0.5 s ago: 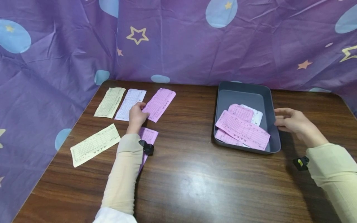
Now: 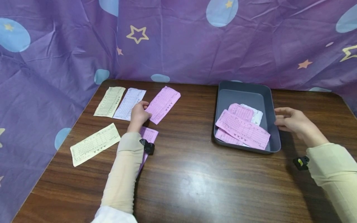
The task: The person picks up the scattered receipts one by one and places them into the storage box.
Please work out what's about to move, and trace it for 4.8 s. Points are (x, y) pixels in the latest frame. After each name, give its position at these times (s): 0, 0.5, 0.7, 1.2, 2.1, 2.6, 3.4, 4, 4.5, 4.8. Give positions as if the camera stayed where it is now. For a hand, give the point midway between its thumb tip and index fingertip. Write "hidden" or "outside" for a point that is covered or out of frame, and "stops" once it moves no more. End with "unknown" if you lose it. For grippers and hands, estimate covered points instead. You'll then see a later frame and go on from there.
pink receipt: (162, 105) (163, 104) (165, 104) (169, 107) (180, 92) (203, 97) (239, 112) (241, 118) stops
left hand: (155, 110) (157, 109) (158, 108) (160, 108) (175, 100) (195, 105) (229, 119) (234, 122) stops

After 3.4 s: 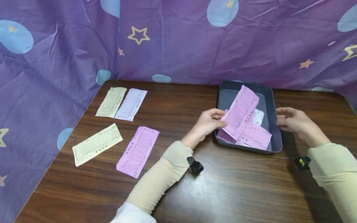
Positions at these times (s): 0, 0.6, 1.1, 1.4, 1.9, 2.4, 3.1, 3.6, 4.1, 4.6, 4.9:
pink receipt: (240, 112) (242, 118) (243, 120) (243, 120) (240, 122) stops
pink receipt: (138, 152) (138, 152) (138, 152) (138, 152) (138, 152) (138, 152) (138, 152) (138, 152) (138, 152) (142, 160) (144, 159)
left hand: (230, 119) (235, 122) (236, 122) (236, 121) (235, 120) (214, 115) (173, 111) (154, 118) (147, 127) (149, 130) (150, 132)

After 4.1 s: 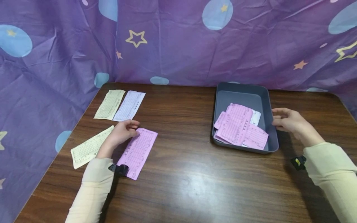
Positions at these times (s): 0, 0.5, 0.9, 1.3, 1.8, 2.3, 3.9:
pink receipt: (137, 153) (139, 157) (140, 157) (144, 153) (153, 147) (162, 136) (229, 117)
left hand: (145, 128) (147, 132) (148, 133) (149, 130) (153, 123) (159, 112) (215, 101)

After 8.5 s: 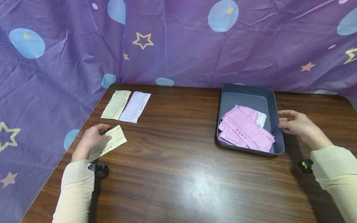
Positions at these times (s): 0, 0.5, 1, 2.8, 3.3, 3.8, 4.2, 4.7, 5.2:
yellow receipt: (106, 144) (107, 144) (109, 144) (192, 114) (229, 116) (240, 121) (242, 122) (246, 125) (246, 125)
left hand: (117, 131) (116, 133) (116, 133) (185, 104) (219, 107) (233, 111) (234, 111) (230, 108) (198, 99)

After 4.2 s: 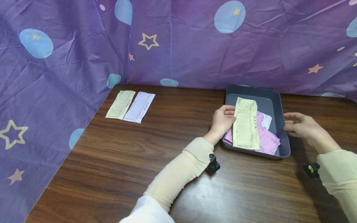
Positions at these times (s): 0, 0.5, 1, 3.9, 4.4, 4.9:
yellow receipt: (246, 123) (255, 129) stops
white receipt: (139, 107) (139, 107) (139, 107) (145, 108) (146, 110) (151, 101)
left hand: (239, 113) (235, 110) (202, 100) (139, 117) (137, 115) (145, 110)

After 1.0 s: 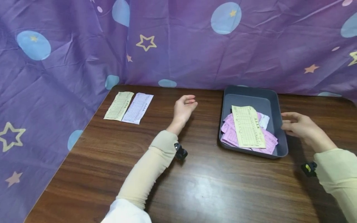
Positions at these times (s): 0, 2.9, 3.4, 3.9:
white receipt: (137, 108) (144, 109) (145, 111) (149, 102)
left hand: (200, 100) (138, 118) (136, 116) (143, 111)

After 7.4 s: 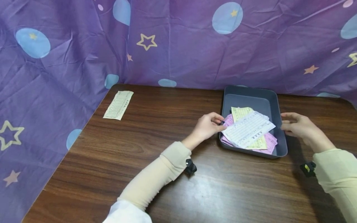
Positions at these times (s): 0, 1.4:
left hand: (228, 123) (127, 107)

